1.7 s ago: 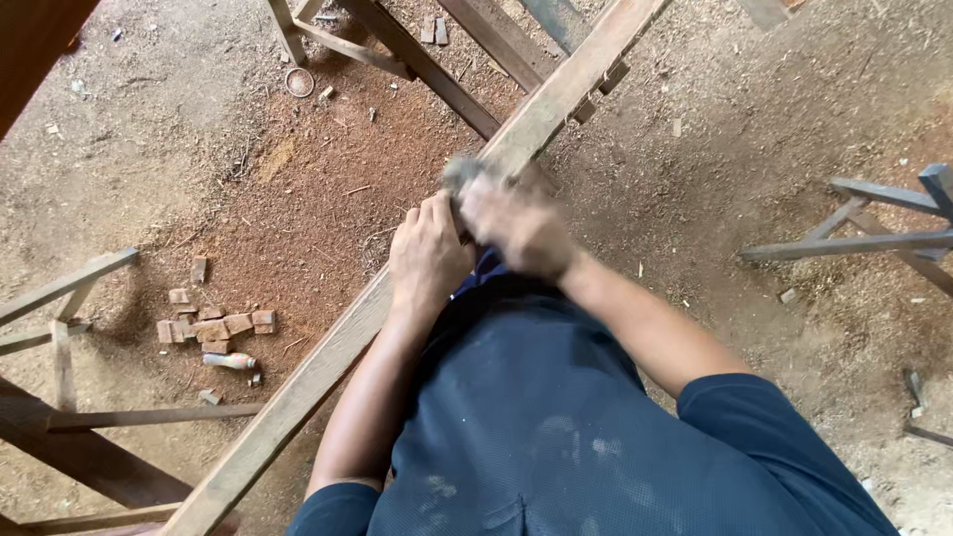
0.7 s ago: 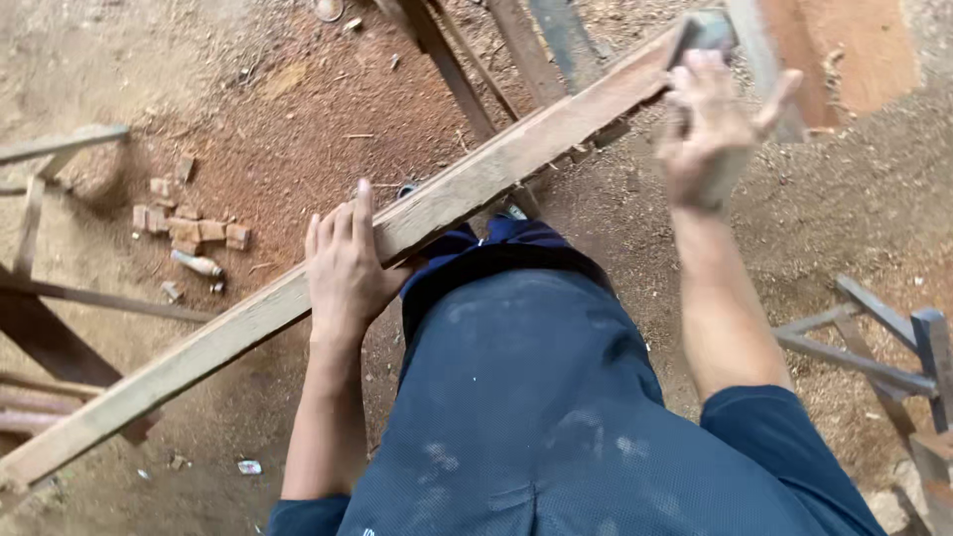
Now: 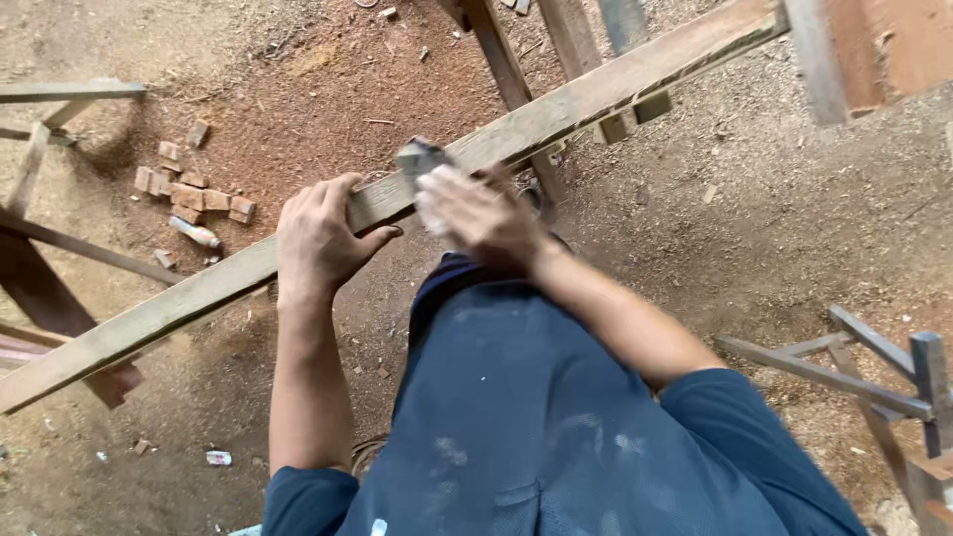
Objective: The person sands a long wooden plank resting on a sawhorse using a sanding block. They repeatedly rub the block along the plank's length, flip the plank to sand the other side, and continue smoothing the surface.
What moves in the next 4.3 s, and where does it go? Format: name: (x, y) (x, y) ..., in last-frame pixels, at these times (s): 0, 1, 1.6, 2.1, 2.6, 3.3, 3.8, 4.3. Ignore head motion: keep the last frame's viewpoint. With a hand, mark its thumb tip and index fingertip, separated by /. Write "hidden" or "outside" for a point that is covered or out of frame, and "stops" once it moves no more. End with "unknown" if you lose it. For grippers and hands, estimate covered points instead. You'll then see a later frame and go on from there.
folded piece of sandpaper: (424, 164) (393, 169) (592, 84) (611, 115) (599, 80) hidden hidden hidden
left hand: (396, 234)/(357, 172) (395, 198)/(350, 185) (357, 194)/(352, 189) (373, 183)/(341, 183) (384, 181)/(332, 180) (337, 170)/(340, 158) (341, 168)/(342, 157) (328, 167)/(339, 167)
right hand: (478, 176)/(459, 173) (456, 171)/(448, 169) (570, 123)/(553, 108) (629, 137)/(620, 137) (582, 93)/(588, 95) unknown

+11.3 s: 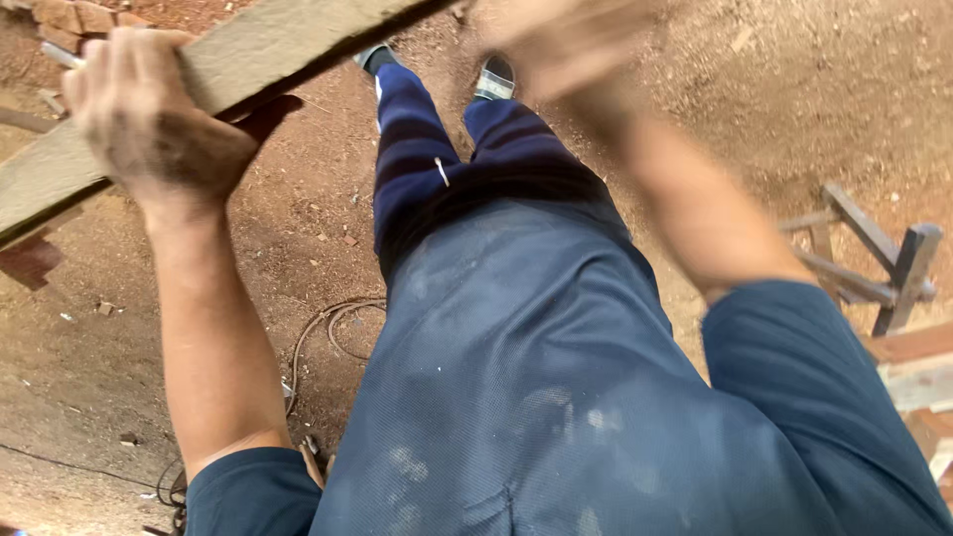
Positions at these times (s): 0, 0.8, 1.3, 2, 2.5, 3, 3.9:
folded piece of sandpaper: hidden (356, 222) outside (439, 4) outside outside (270, 101)
left hand: (255, 104)/(168, 86) (273, 154)/(191, 61) (317, 125)/(229, 81) (312, 125)/(236, 82) (319, 118)/(235, 109) (297, 138)/(229, 132) (333, 183)/(191, 113)
right hand: (429, 34)/(431, 17) (407, 93)/(411, 75) outside (432, 76)/(432, 60) (622, 31)/(642, 20) (515, 52)/(492, 3) (330, 149)/(306, 135)

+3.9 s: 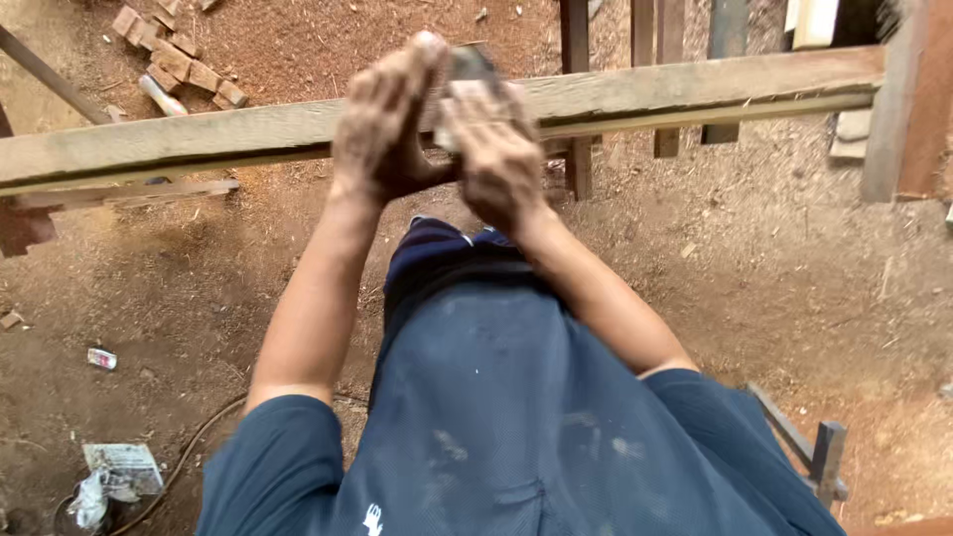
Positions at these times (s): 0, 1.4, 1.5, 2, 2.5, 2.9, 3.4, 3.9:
folded piece of sandpaper: (474, 77) (480, 101) (397, 118) (492, 124) (472, 90) (572, 78) (472, 130) (456, 111)
left hand: (474, 156)/(441, 52) (477, 123)/(492, 123) (406, 136)/(426, 140) (492, 129)/(486, 135) (466, 101)/(469, 105) (571, 78)/(562, 92) (461, 108)/(466, 112) (451, 106)/(454, 106)
right hand: (497, 127)/(476, 113) (575, 104)/(599, 26) (575, 108)/(597, 20) (592, 90)/(598, 3) (589, 85)/outside (595, 88)/(601, 1) (571, 96)/outside (514, 109)/(499, 2)

